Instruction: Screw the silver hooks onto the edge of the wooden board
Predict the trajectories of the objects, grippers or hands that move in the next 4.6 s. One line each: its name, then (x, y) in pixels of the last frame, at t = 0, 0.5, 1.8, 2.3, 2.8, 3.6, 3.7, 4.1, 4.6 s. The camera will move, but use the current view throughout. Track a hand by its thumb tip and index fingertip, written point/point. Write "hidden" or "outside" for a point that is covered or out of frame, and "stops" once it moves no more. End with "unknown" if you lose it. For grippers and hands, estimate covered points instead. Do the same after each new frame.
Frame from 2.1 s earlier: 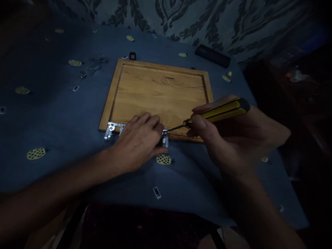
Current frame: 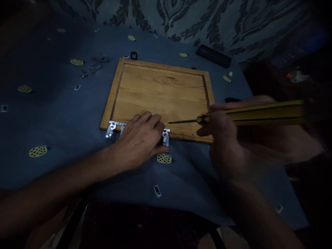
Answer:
yellow and black screwdriver: hidden hidden (203, 119) (204, 120) (249, 112) (207, 116) (207, 116) (205, 116) (206, 118)

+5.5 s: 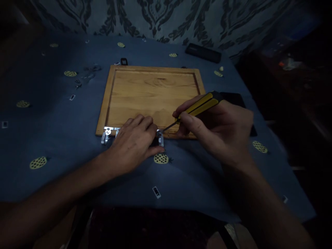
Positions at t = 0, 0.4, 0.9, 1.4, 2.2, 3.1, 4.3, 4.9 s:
left hand: (161, 148)/(154, 134) (165, 151)/(157, 127) (160, 151)/(151, 130) (161, 148)/(156, 133) stops
right hand: (175, 114)/(177, 116) (170, 120)/(176, 115) (172, 118)/(175, 116) (173, 116)/(178, 116) (176, 114)/(177, 115) (176, 114)/(177, 114) (168, 120)/(177, 119) (176, 112)/(181, 112)

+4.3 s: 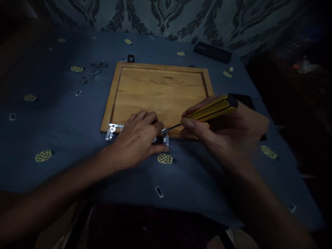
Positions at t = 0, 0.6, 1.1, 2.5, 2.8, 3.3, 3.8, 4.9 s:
yellow and black screwdriver: (201, 116) (209, 112) (203, 114) (200, 119) (196, 117) (195, 117) (196, 115) (212, 116)
right hand: (176, 119)/(185, 119) (185, 111)/(191, 111) (179, 115)/(185, 114) (180, 124)/(180, 122) (179, 127)/(176, 128) (169, 126)/(173, 125) (169, 129)/(172, 125) (190, 115)/(195, 124)

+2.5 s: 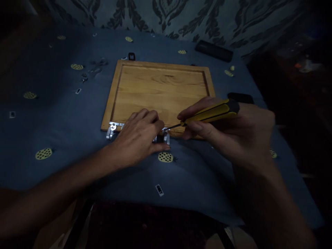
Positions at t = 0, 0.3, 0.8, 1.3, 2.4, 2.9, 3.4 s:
yellow and black screwdriver: (202, 117) (198, 115) (196, 115) (197, 113) (215, 114) (237, 109) (226, 111)
left hand: (167, 146)/(160, 132) (167, 147)/(161, 132) (168, 147)/(162, 132) (168, 147)/(161, 133) (167, 147)/(160, 132) (161, 126)/(153, 113) (130, 106)/(130, 103)
right hand: (181, 122)/(182, 120) (180, 125)/(177, 126) (171, 124)/(175, 123) (170, 127)/(173, 123) (192, 113)/(196, 123) (211, 102)/(214, 109) (203, 105)/(208, 107)

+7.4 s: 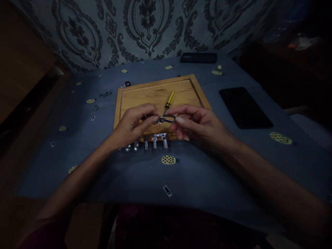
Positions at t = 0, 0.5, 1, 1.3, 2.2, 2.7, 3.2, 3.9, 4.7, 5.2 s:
yellow and black screwdriver: (167, 107) (167, 107) (167, 107) (167, 107) (167, 107) (167, 107) (170, 108) (188, 98) (182, 112) (178, 120)
silver metal hook: (166, 120) (175, 118) (182, 125) (179, 126) hidden hidden (178, 127) stops
left hand: (162, 117)/(157, 123) (159, 122)/(161, 122) (169, 154)/(160, 137) (169, 154)/(163, 136) (172, 152)/(164, 136) (171, 152)/(163, 137) (171, 152)/(161, 138) (170, 152)/(161, 138) (170, 152)/(162, 138) (171, 152)/(163, 135)
right hand: (174, 118)/(169, 113) (179, 116)/(180, 114) (186, 128)/(184, 125) (174, 137)/(168, 133) (169, 139)/(163, 135) (172, 138)/(167, 133) (163, 101)/(168, 97) (175, 99)/(180, 92) (171, 116)/(178, 114) (161, 126)/(174, 126)

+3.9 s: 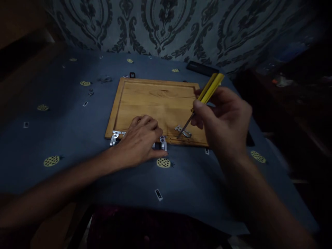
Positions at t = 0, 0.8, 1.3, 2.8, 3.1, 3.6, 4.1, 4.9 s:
yellow and black screwdriver: (200, 104) (192, 117) (185, 124) (180, 117) (180, 120) (185, 114) (180, 119) (181, 118)
left hand: (165, 154)/(158, 139) (165, 154)/(159, 139) (166, 154)/(161, 136) (167, 154)/(158, 140) (168, 155)/(158, 139) (167, 154)/(159, 139) (167, 155)/(161, 136) (181, 113)/(179, 101)
right hand: (187, 102)/(194, 95) (180, 118)/(187, 118) (167, 127)/(180, 130) (202, 47)/(193, 117) (205, 54)/(192, 113) (216, 59)/(181, 110) (178, 117)/(160, 118) (172, 119)/(159, 123)

